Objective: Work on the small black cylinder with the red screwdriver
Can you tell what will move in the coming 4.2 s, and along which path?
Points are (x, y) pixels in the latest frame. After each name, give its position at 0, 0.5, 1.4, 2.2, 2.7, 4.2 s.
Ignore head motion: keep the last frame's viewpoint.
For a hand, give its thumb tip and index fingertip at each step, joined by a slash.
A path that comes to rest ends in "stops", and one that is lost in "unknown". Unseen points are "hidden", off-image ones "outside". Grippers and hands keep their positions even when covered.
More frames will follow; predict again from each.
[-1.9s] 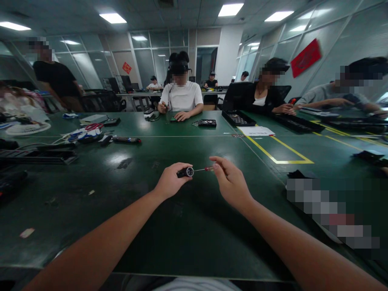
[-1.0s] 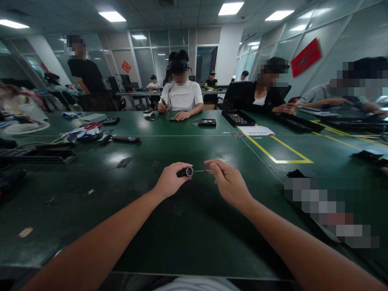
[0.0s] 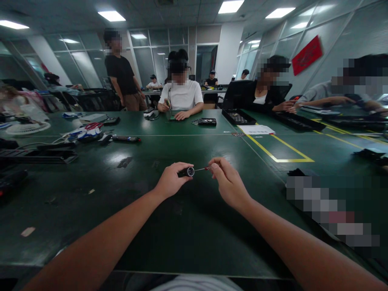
right hand: (213, 164)/(207, 167) (212, 163)/(207, 164) (218, 157)/(213, 161) (215, 162)/(212, 163) stops

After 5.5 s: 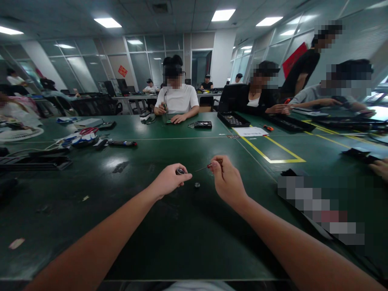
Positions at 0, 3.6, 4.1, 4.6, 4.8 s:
small black cylinder with silver rim: (180, 171) hidden hidden hidden (97, 166)

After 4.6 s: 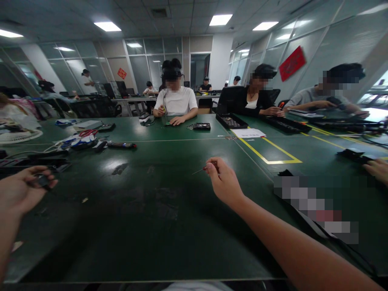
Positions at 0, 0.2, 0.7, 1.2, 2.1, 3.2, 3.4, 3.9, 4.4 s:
small black cylinder with silver rim: hidden (96, 168) (184, 172) (187, 177) (190, 179) (191, 178) (190, 178) (188, 176) (187, 175)
right hand: (208, 164)/(206, 166) (209, 164)/(206, 166) (212, 161)/(209, 164) (215, 162)/(213, 158) (210, 168)/(207, 167) (212, 167)/(205, 167) stops

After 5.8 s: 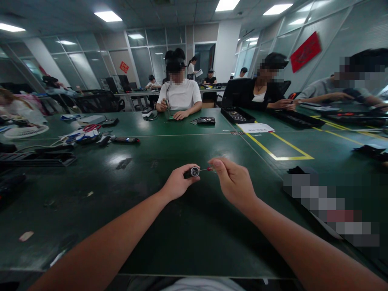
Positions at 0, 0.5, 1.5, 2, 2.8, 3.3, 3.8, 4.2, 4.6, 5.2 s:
small red screwdriver: (210, 169) (213, 164) (209, 166) (207, 165) (206, 166) (208, 166) (209, 165) (209, 165) (218, 162) (214, 163)
right hand: (215, 162)/(208, 164) (221, 155)/(216, 159) (218, 161)/(208, 162) (215, 163)/(209, 161) (213, 164)/(207, 159) (212, 162)/(208, 159) (213, 163)/(208, 158) (213, 162)/(210, 159) (224, 151)/(219, 159) (220, 157)/(215, 160)

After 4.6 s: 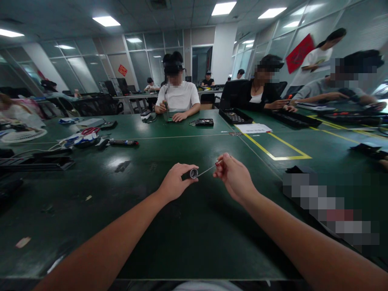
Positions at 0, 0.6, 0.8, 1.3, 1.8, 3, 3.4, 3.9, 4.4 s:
small red screwdriver: (217, 163) (212, 164) (211, 167) (211, 166) (210, 169) (217, 162) (212, 163) (209, 170) (209, 171)
right hand: (223, 152)/(218, 160) (218, 159)/(214, 161) (216, 161)/(211, 166) (217, 160)/(210, 161) (214, 162)/(208, 161) (223, 152)/(218, 159) (217, 157)/(214, 160) (214, 163)/(208, 168) (213, 163)/(206, 169)

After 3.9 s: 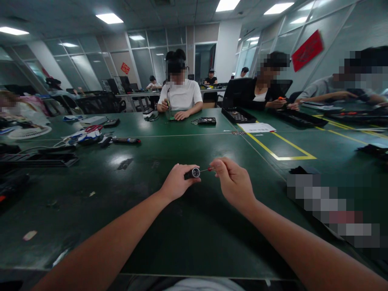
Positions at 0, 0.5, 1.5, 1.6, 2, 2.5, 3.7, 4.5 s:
small red screwdriver: (211, 169) (212, 170) (210, 167) (210, 168) (213, 165) (217, 163) (209, 166) (219, 161)
right hand: (216, 162)/(210, 167) (216, 162)/(208, 168) (216, 160)/(211, 162) (214, 162)/(209, 161) (220, 157)/(215, 161) (224, 155)/(218, 159) (214, 162)/(209, 164) (226, 151)/(222, 157)

